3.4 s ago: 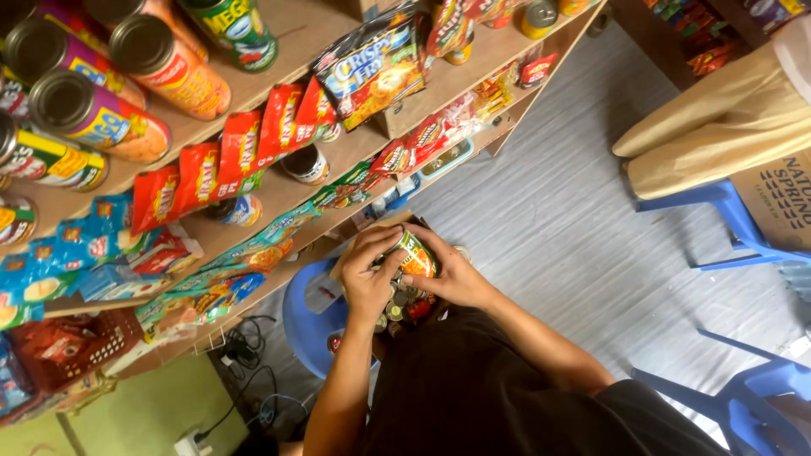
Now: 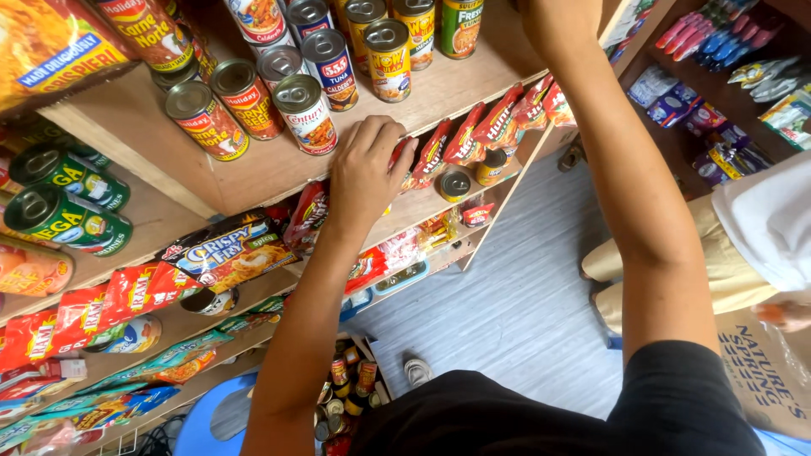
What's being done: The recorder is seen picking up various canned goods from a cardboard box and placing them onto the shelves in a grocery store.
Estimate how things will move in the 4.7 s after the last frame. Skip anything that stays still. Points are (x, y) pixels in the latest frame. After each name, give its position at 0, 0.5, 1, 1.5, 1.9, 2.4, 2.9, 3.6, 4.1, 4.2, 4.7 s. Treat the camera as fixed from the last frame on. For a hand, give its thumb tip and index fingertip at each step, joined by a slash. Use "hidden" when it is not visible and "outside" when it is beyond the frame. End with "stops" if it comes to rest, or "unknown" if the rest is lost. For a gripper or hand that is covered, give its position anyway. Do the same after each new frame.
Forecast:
green and orange tuna can: (461, 25) (452, 38) (445, 48) hidden hidden hidden hidden hidden hidden hidden hidden
red sardine can: hidden hidden hidden hidden (335, 435) (335, 435) (335, 435) (328, 434) outside outside outside
left hand: (413, 143)/(401, 135) (409, 141)/(396, 136) (413, 145)/(399, 141) (421, 168)/(406, 153) (355, 352)/(349, 348) (299, 442)/(297, 442) (313, 446)/(302, 437) (329, 434)/(312, 428) outside outside outside

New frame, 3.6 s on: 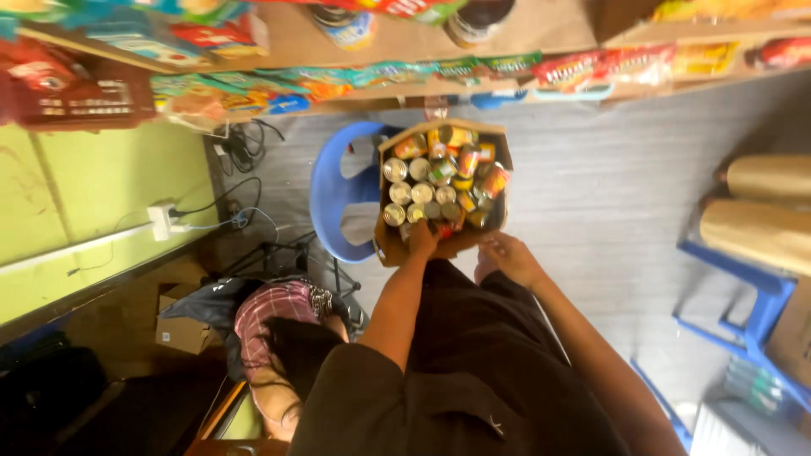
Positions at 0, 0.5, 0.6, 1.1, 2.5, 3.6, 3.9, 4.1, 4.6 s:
red sardine can: (442, 231) (431, 239) (424, 240) (371, 228) outside hidden hidden hidden hidden
left hand: (442, 231)/(426, 218) (417, 249)/(411, 218) (406, 255)/(402, 220) (383, 248)/(323, 209) outside (420, 246)/(415, 249) (420, 250)/(418, 237) (415, 248)/(412, 225) (422, 243)/(420, 224)
right hand: (482, 248)/(481, 242) (448, 240)/(444, 221) (438, 244)/(431, 222) (387, 249)/(402, 214) (409, 276)/(405, 244) (486, 233)/(481, 232) (489, 224)/(494, 219) (483, 216)/(499, 193) (490, 199)/(507, 172)

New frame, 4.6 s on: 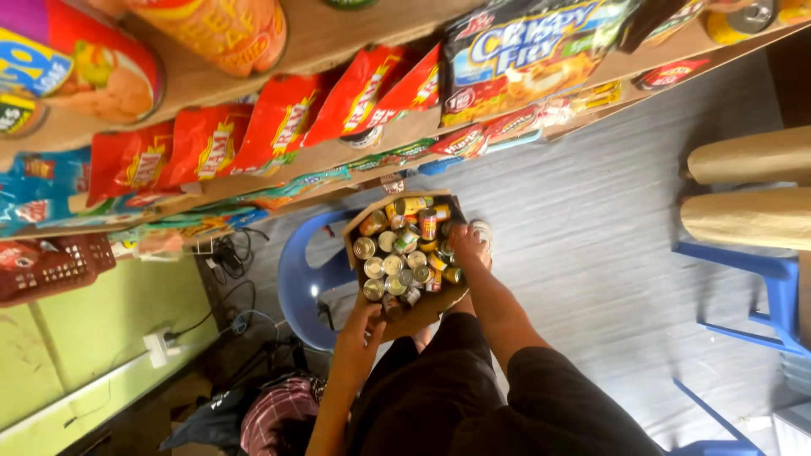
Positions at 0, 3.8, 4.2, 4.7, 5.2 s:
left hand: (383, 324)/(377, 306) (438, 313)/(424, 291) (392, 322)/(389, 320) (380, 330)/(375, 322) (368, 341)/(361, 328)

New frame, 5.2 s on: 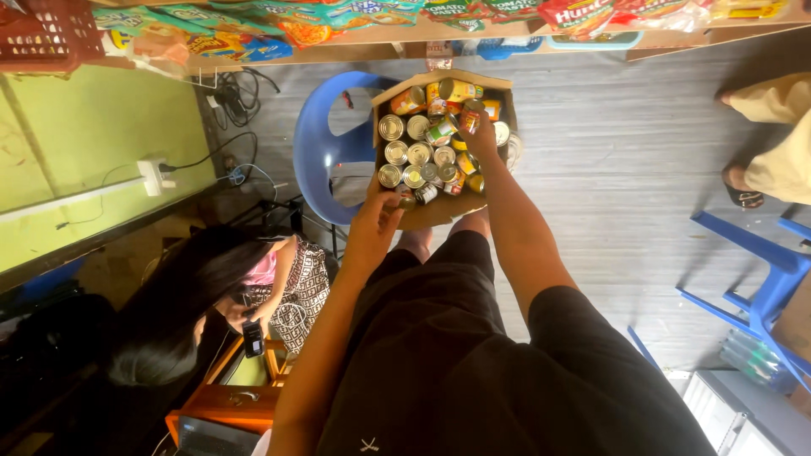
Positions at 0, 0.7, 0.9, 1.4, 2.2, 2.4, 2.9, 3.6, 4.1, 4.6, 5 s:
red and yellow corned beef can: (471, 118) (473, 121) (497, 139) hidden hidden hidden hidden hidden hidden hidden hidden
red, white and yellow sardine can: (454, 181) (454, 181) (454, 181) (454, 181) (454, 181) (454, 181) (454, 181) (454, 181) (454, 181) (452, 189) (440, 192)
left hand: (401, 212)/(396, 197) (407, 217)/(401, 202) (422, 213)/(415, 196) (507, 203)/(503, 180) (512, 212)/(507, 187) (507, 213)/(503, 188) (487, 216)/(483, 193) (451, 209)/(445, 189) (426, 203)/(416, 208) (416, 211)/(413, 191) (397, 217)/(395, 198)
right hand: (459, 129)/(475, 107) (463, 126)/(477, 115) (482, 138)/(503, 123) unknown

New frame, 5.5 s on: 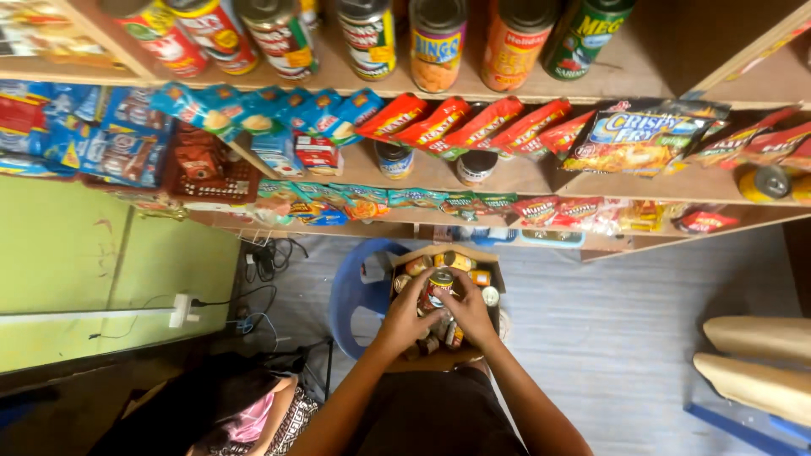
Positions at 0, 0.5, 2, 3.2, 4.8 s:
red, white and yellow sardine can: (438, 289) (236, 133) hidden hidden outside
dark-labelled sardine can: (437, 321) (437, 321) (437, 321) (437, 321) outside
left hand: (441, 316)/(432, 271) (309, 154)/(204, 97) (394, 215)/(375, 187) (426, 314)/(425, 300) (412, 10)/outside
right hand: (436, 293)/(441, 272) (431, 298)/(432, 264) (448, 293)/(448, 276) (434, 315)/(448, 292) (451, 281)/(455, 253)

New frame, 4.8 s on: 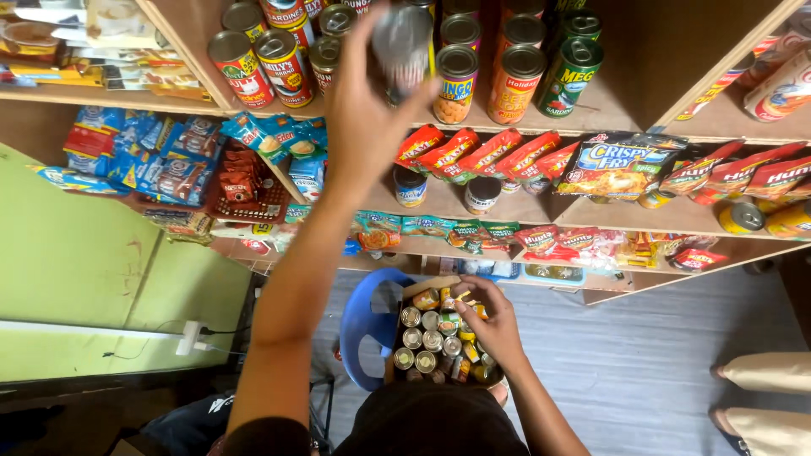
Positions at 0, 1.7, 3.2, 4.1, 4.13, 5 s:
small green and white can: (450, 323) (450, 323) (453, 305) (468, 302) (470, 302) (481, 313)
right hand: (458, 304)/(463, 278) (469, 315)/(470, 298) (452, 300)/(468, 298) (468, 297)/(483, 284) (469, 298)/(485, 281) (489, 332)/(503, 288)

